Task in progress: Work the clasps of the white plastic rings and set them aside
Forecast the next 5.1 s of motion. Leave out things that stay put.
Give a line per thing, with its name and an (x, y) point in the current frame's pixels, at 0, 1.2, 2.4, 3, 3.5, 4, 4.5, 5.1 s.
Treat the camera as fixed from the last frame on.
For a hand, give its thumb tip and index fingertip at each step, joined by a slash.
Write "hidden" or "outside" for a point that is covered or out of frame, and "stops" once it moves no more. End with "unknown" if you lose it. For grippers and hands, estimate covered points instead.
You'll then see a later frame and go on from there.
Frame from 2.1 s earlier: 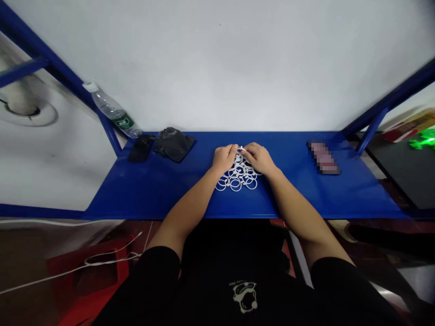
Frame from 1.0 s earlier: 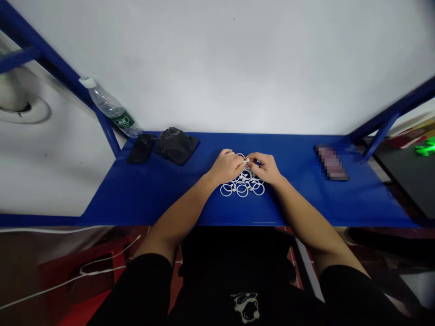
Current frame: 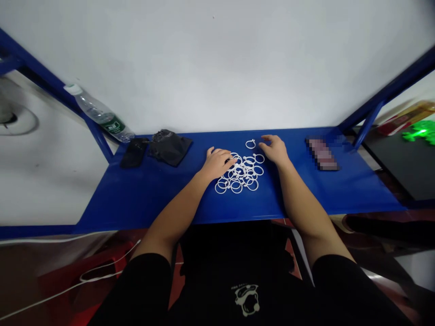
white plastic ring: hidden (239, 154) (260, 141) stops
white plastic ring: hidden hidden hidden (246, 158) (238, 155) (239, 159) (243, 162) (256, 148)
right hand: (260, 144)/(260, 137) (242, 154)/(237, 155) (248, 156)/(242, 153) (246, 156)/(244, 157) (240, 155)/(239, 155) (241, 159)/(240, 158) (247, 160)/(243, 163) (259, 142)/(257, 137)

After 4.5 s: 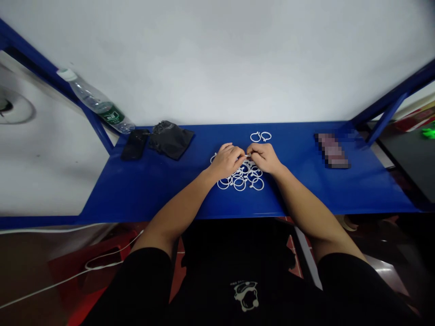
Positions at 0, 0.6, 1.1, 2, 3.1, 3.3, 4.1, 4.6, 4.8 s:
white plastic ring: (247, 158) (261, 143) (262, 143) (262, 143) (262, 143) hidden hidden hidden hidden
white plastic ring: hidden hidden (234, 150) (240, 153) (239, 154) (249, 145) hidden hidden hidden
left hand: (244, 156)/(243, 158) (239, 157)/(239, 158) (231, 147)/(231, 151) (238, 152)/(243, 152) (234, 151)/(241, 152) (233, 148)/(238, 141) (237, 148)/(237, 150) (239, 154)/(242, 155) (235, 153)/(239, 156)
right hand: (251, 155)/(247, 158) (265, 137)/(262, 131) (239, 158)/(231, 150) (241, 152)/(242, 153) (238, 155)/(242, 156) (251, 142)/(253, 145) (242, 154)/(239, 150) (243, 152)/(241, 153) (241, 154)/(240, 155)

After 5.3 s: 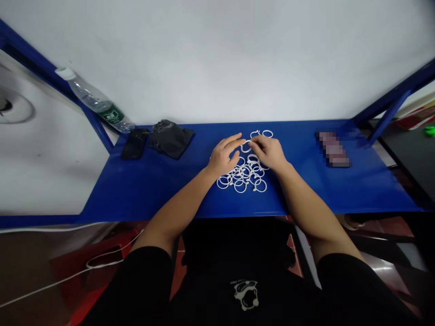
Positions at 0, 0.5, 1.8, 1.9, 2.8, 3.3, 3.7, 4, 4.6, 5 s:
white plastic ring: (247, 146) (260, 148) hidden hidden hidden hidden hidden hidden hidden hidden
white plastic ring: hidden hidden hidden hidden (234, 154) (240, 151) (243, 153) (244, 153) (253, 143) (252, 143)
left hand: (236, 150)/(245, 142) (242, 159)/(245, 157) (239, 155)/(243, 156) (239, 156)/(242, 157) (230, 149)/(236, 150) (239, 152)/(239, 157) (241, 153)/(244, 155) (243, 154)/(242, 158) (241, 152)/(242, 146) (242, 154)/(243, 153)
right hand: (249, 143)/(248, 145) (256, 147)/(255, 143) (248, 154)/(246, 155) (248, 155)/(246, 156) (242, 151)/(240, 145) (244, 153)/(238, 149) (247, 154)/(245, 154) (249, 153)/(244, 154) (260, 142)/(253, 139) (261, 146)/(254, 142)

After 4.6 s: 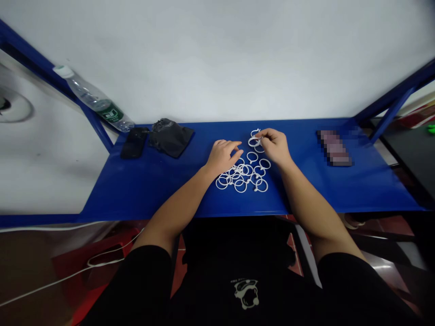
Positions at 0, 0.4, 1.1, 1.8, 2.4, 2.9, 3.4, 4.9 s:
white plastic ring: (252, 157) (252, 157) (246, 154) (250, 139) (257, 135) hidden hidden hidden
white plastic ring: (265, 164) (265, 164) (265, 164) (265, 164) (264, 163) (251, 151) (243, 148) hidden
left hand: (242, 150)/(242, 145) (242, 153)/(243, 152) (241, 152)/(241, 155) (240, 150)/(242, 143) (243, 156)/(242, 153) (245, 155)/(245, 154) (238, 148)/(237, 154) (232, 145)/(233, 147)
right hand: (261, 140)/(253, 138) (262, 145)/(254, 141) (245, 153)/(241, 154) (257, 143)/(248, 139) (263, 162)/(252, 162) (253, 149)/(244, 143) (245, 150)/(238, 148) (244, 156)/(236, 147)

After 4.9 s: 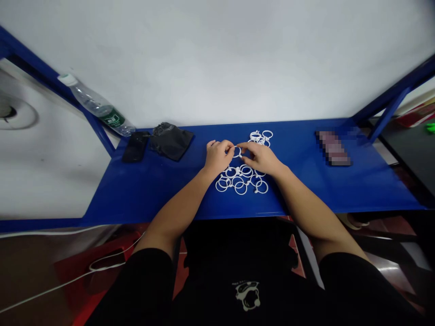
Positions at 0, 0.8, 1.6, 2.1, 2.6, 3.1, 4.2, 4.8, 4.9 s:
white plastic ring: (236, 151) (242, 150) (254, 144) (248, 151) hidden hidden hidden hidden hidden
white plastic ring: hidden hidden hidden (227, 158) (237, 152) (244, 156) (244, 151) (259, 137) (261, 135)
left hand: (231, 147)/(233, 149) (238, 148)/(234, 154) (234, 147)/(236, 142) (223, 154)/(222, 156) (233, 151)/(230, 159) (244, 156)/(238, 160) (241, 151)/(239, 154) (247, 163)/(244, 159) (247, 172)/(246, 166)
right hand: (244, 158)/(235, 149) (246, 149)/(239, 147) (259, 142)/(249, 136) (252, 143)/(248, 138) (241, 153)/(237, 154) (250, 154)/(246, 158) (246, 152)/(242, 153) (260, 139)/(254, 134) (261, 137)/(256, 129)

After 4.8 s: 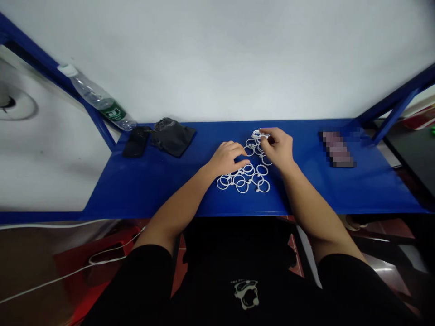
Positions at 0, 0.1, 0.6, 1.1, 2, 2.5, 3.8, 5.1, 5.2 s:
white plastic ring: (247, 168) (246, 168) (248, 150) (245, 146) (243, 152) (245, 146) hidden hidden hidden
left hand: (248, 161)/(246, 157) (249, 171)/(248, 165) (246, 155)/(246, 156) (240, 147)/(243, 140) (237, 149)/(245, 147) (234, 148)/(242, 143) (240, 147)/(240, 150) (244, 151)/(246, 151) (244, 152)/(245, 152)
right hand: (262, 138)/(257, 132) (264, 136)/(259, 128) (248, 145)/(243, 142) (246, 145)/(243, 144) (242, 152)/(240, 154) (241, 153)/(246, 159) (245, 151)/(241, 151) (252, 151)/(246, 153) (252, 151)/(246, 153)

